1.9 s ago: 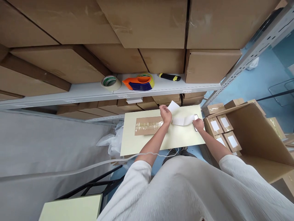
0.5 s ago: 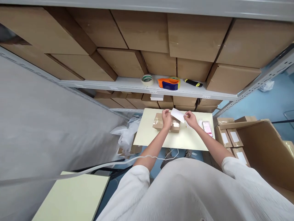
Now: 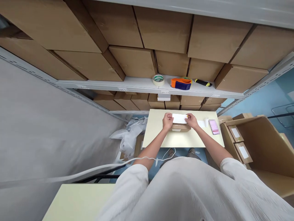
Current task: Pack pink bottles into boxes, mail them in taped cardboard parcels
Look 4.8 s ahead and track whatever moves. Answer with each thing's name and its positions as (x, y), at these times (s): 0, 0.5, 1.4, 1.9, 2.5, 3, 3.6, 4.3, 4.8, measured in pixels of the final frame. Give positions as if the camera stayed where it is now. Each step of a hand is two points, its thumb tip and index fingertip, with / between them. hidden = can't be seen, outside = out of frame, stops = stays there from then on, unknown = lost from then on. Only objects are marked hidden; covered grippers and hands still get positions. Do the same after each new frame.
small taped cardboard parcel: (179, 124) (179, 124) (179, 122) (180, 127) (229, 128) (263, 146) (260, 156) (233, 134) (231, 135)
white shipping label: (180, 118) (178, 121) (179, 121) (180, 126) (229, 128) (264, 146) (262, 158) (234, 136) (231, 135)
left hand: (173, 118)/(171, 114) (172, 121)/(172, 117) (175, 129)/(177, 117) (173, 134)/(180, 120) (217, 131)/(231, 120) (250, 146)/(266, 140) (250, 150)/(257, 149) (234, 136)/(238, 133) (236, 136)/(239, 135)
right hand: (186, 119)/(186, 115) (185, 121)/(185, 116) (180, 131)/(182, 116) (184, 137)/(184, 120) (227, 140)/(236, 124) (258, 156)/(270, 144) (254, 163)/(265, 162) (230, 141)/(234, 137) (238, 144)/(237, 142)

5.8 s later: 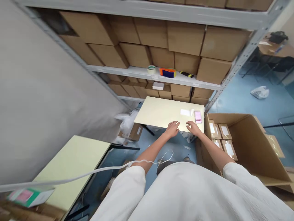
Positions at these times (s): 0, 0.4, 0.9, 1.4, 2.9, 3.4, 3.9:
green and white product box: (28, 196) (28, 196) (28, 196) (28, 196) (27, 197) (37, 189) (66, 165)
left hand: (177, 129)/(180, 123) (139, 142)/(141, 134) (85, 178)/(85, 168) (58, 200)/(54, 194) (36, 200)/(28, 202) (48, 191)/(52, 187) (70, 174)/(73, 169)
right hand: (187, 126)/(185, 124) (148, 134)/(147, 132) (96, 161)/(94, 161) (70, 177)/(66, 180) (39, 190)/(40, 188) (45, 187)/(48, 186) (72, 171)/(71, 170)

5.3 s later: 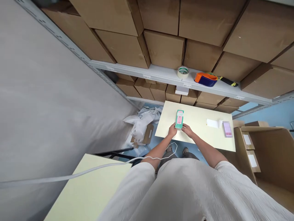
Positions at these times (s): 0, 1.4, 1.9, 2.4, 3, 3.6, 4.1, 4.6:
left hand: (177, 128)/(179, 123) (176, 122)/(176, 113) (176, 124)/(177, 111) (177, 123)/(181, 113) (175, 123)/(180, 117) (174, 122)/(175, 117) (176, 123)/(177, 115) (175, 122)/(177, 113)
right hand: (181, 129)/(179, 124) (180, 122)/(180, 114) (185, 112)/(186, 111) (180, 119)/(180, 113) (184, 118)/(181, 115) (179, 117)/(179, 117) (177, 120)/(179, 116) (178, 120)/(179, 115)

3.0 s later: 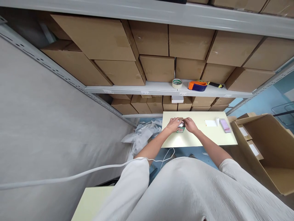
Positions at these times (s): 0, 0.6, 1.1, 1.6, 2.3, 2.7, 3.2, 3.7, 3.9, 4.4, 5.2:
green and white product box: (181, 126) (179, 125) (180, 126) (179, 127) (175, 120) (173, 118) stops
pink bottle: hidden (179, 124) (179, 124) (179, 123) (181, 111) (184, 117) (188, 117) (194, 114) stops
left hand: (178, 129)/(182, 123) (177, 128)/(177, 123) (179, 129)/(179, 121) (178, 128)/(178, 119) (174, 122)/(174, 111) (174, 120)/(176, 112) (188, 122)/(186, 116) (195, 120)/(191, 113) (195, 118)/(191, 111) (198, 119)/(193, 112) (199, 115)/(195, 113)
right hand: (185, 122)/(182, 121) (182, 123)/(181, 123) (180, 126)/(180, 121) (181, 125)/(181, 120) (185, 110)/(188, 105) (188, 110)/(191, 107) (191, 110)/(194, 105) (194, 113)/(194, 112) (196, 112)/(195, 112) (199, 113)/(199, 113) (198, 114)/(198, 112)

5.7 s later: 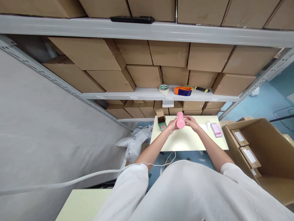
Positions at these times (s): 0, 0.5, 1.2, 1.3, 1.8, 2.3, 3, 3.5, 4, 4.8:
pink bottle: (180, 120) (182, 119) (177, 122) (175, 122) (166, 120) (160, 110) (161, 120) (161, 121) hidden hidden
left hand: (178, 115)/(180, 120) (183, 125)/(181, 118) (179, 127)/(176, 121) (178, 127)/(174, 121) (171, 125)/(167, 118) (160, 125)/(161, 120) (158, 126)/(160, 122) (157, 125)/(158, 119) (158, 125)/(159, 119) (159, 126)/(160, 121)
right hand: (183, 119)/(183, 117) (180, 123)/(182, 114) (177, 124)/(178, 113) (176, 124)/(176, 113) (164, 115)/(166, 112) (161, 108)/(166, 102) (160, 122)/(162, 118) (168, 118)/(167, 116) (166, 122)/(166, 117) (165, 125)/(163, 121)

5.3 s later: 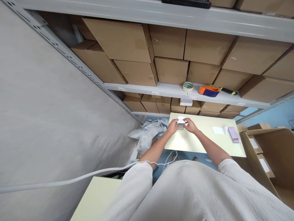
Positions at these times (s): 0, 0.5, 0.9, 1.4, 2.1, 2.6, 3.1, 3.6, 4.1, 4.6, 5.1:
green and white product box: (181, 123) (180, 122) (176, 117) stops
orange and blue tape dispenser: (209, 91) (209, 91) (209, 91) (209, 91) (209, 91) (209, 90) (208, 91) (219, 123) (226, 143) stops
left hand: (177, 123)/(180, 120) (176, 124)/(178, 119) (172, 122)/(174, 115) (172, 122)/(174, 115) (181, 122)/(185, 118) (197, 122)/(201, 119) (202, 124)/(205, 121) (206, 136)/(210, 134) (210, 145)/(215, 144) (215, 146)/(218, 144) (213, 145)/(216, 143)
right hand: (184, 125)/(183, 121) (183, 123)/(182, 120) (178, 119)/(176, 115) (178, 119)/(177, 115) (195, 118)/(194, 115) (213, 95)/(212, 89) (212, 95)/(210, 92) (221, 130)/(219, 126) (227, 148)/(226, 146) (226, 144)/(225, 144) (227, 145)/(226, 142)

